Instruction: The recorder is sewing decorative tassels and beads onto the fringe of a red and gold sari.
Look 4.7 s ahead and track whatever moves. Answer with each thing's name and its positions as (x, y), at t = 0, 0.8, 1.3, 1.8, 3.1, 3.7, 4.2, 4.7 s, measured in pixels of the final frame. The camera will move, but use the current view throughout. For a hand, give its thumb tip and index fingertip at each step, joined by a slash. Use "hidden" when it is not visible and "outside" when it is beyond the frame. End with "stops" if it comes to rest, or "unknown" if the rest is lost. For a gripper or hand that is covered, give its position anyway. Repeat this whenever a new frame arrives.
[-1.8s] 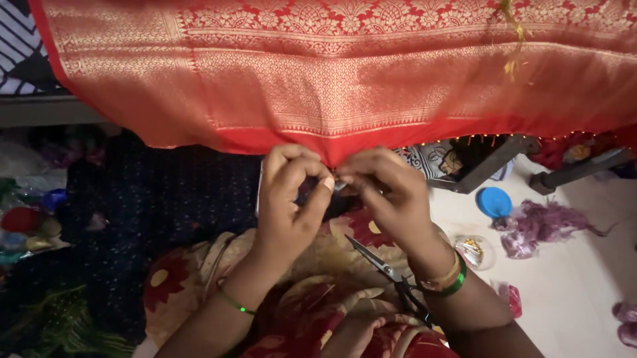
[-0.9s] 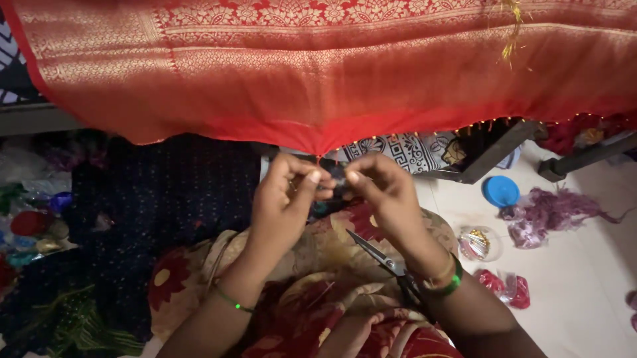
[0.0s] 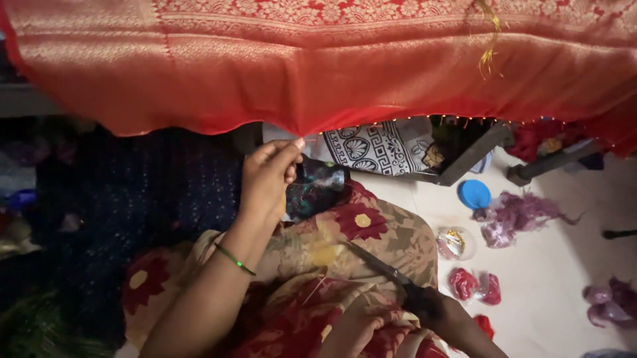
black-handled scissors: (398, 278) (365, 219) (386, 249) (366, 270) stops
red and gold sari: (304, 65) (289, 63) (288, 74) stops
needle with red thread: (299, 150) (293, 159) (291, 188) (357, 215) (392, 214) (351, 210) stops
left hand: (299, 146)/(297, 150) (294, 167)/(291, 165) (287, 166)/(283, 169) (348, 221)/(346, 218) (288, 177)/(285, 175) (339, 213)/(343, 205) (340, 216)/(341, 207) (344, 223)/(346, 215)
right hand: (418, 311)/(414, 301) (373, 261)/(383, 238) (403, 277)/(403, 259) (361, 222)/(347, 221) (392, 226)/(390, 221) (367, 228)/(362, 213) (366, 231)/(366, 222) (364, 221)/(359, 207)

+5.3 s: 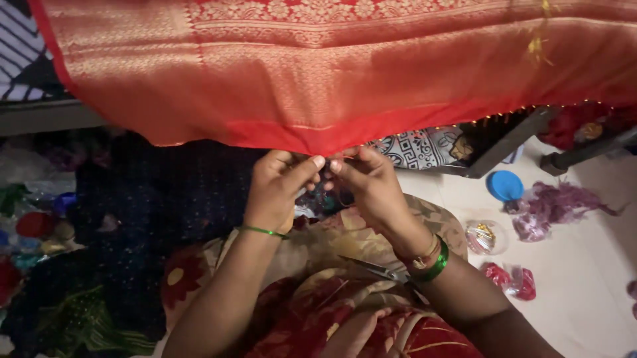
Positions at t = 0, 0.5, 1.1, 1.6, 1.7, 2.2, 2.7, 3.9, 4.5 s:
red and gold sari: (318, 70) (317, 76) (320, 73) (316, 71) (316, 71) (318, 68) (312, 70) (307, 82) (307, 81)
needle with red thread: (329, 164) (336, 170) (321, 157) (341, 190) (349, 199) (369, 186) (364, 190) (322, 201) (322, 202)
left hand: (317, 161)/(313, 162) (319, 170)/(320, 165) (319, 163)/(318, 152) (314, 170)/(318, 167) (315, 170)/(319, 168) (315, 150)/(320, 152) (306, 156)/(309, 155) (309, 215)/(307, 213) (314, 218)/(314, 213)
right hand: (337, 164)/(334, 159) (331, 173)/(336, 166) (325, 158)/(324, 148) (359, 231)/(359, 228) (375, 245)/(372, 239) (424, 238)/(425, 239) (403, 230)/(400, 226) (347, 217)/(328, 201) (345, 212)/(333, 202)

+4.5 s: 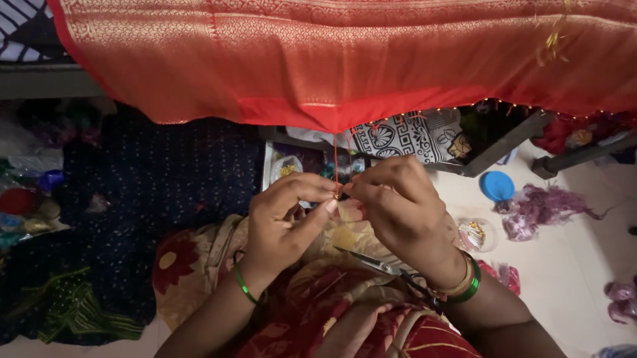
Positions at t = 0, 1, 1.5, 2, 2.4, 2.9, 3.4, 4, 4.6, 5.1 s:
needle with red thread: (339, 187) (334, 199) (373, 194) (331, 155) (338, 162) (345, 152) (329, 144) (339, 161) (341, 156) (348, 163)
small gold bead: (335, 196) (324, 185) (330, 144) hidden hidden hidden hidden hidden hidden hidden
left hand: (328, 203)/(329, 198) (319, 186)/(320, 184) (323, 141)/(328, 143) (326, 163)/(325, 163) (336, 176)/(333, 175) (332, 165)/(344, 146) (324, 155)/(321, 151) (333, 163)/(330, 160) (326, 161)/(322, 163) (341, 172)/(342, 162)
right hand: (362, 198)/(353, 187) (345, 234)/(338, 229) (439, 241)/(433, 236) (334, 163)/(328, 155) (348, 162)/(345, 154) (365, 164)/(355, 152) (340, 154)/(333, 121) (358, 166)/(347, 156) (363, 156)/(355, 154) (354, 179)/(357, 170)

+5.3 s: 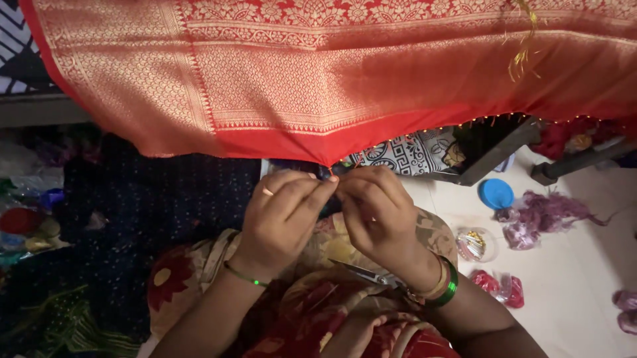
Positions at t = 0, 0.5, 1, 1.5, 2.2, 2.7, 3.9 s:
black-handled scissors: (383, 279) (383, 279) (383, 279) (383, 279) (383, 279) (383, 279) (416, 275)
needle with red thread: (334, 177) (331, 176) (339, 184) (324, 176) (326, 179) (326, 174) (308, 154)
left hand: (318, 198)/(330, 177) (310, 181)/(309, 181) (328, 195)/(329, 185) (320, 190)/(319, 184) (319, 184)/(316, 178) (306, 176)/(301, 177) (304, 154)/(302, 156)
right hand: (346, 193)/(346, 185) (352, 180)/(347, 176) (344, 199)/(346, 190) (334, 186)/(338, 168) (339, 186)/(333, 174) (348, 175)/(340, 173) (424, 311)/(422, 295)

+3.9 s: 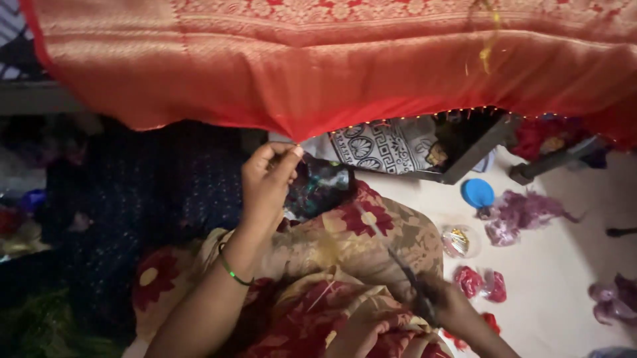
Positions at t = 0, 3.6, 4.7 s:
black-handled scissors: (406, 271) hidden (389, 267)
red and gold sari: (309, 62) (396, 40) (396, 40)
needle with red thread: (301, 151) hidden (398, 238)
left hand: (297, 152)/(294, 153) outside (327, 230)/(329, 224)
right hand: (415, 305)/(413, 289) outside (424, 243)/(420, 245)

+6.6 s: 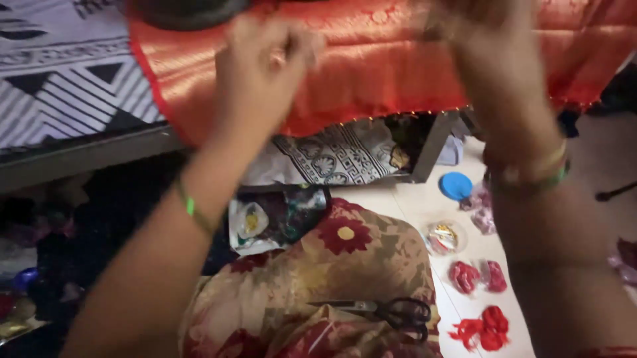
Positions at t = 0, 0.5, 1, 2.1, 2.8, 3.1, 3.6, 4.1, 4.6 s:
needle with red thread: hidden hidden hidden hidden (358, 248) (450, 239) (462, 239) (466, 248) (433, 256)
left hand: (317, 54)/(299, 67) outside unknown

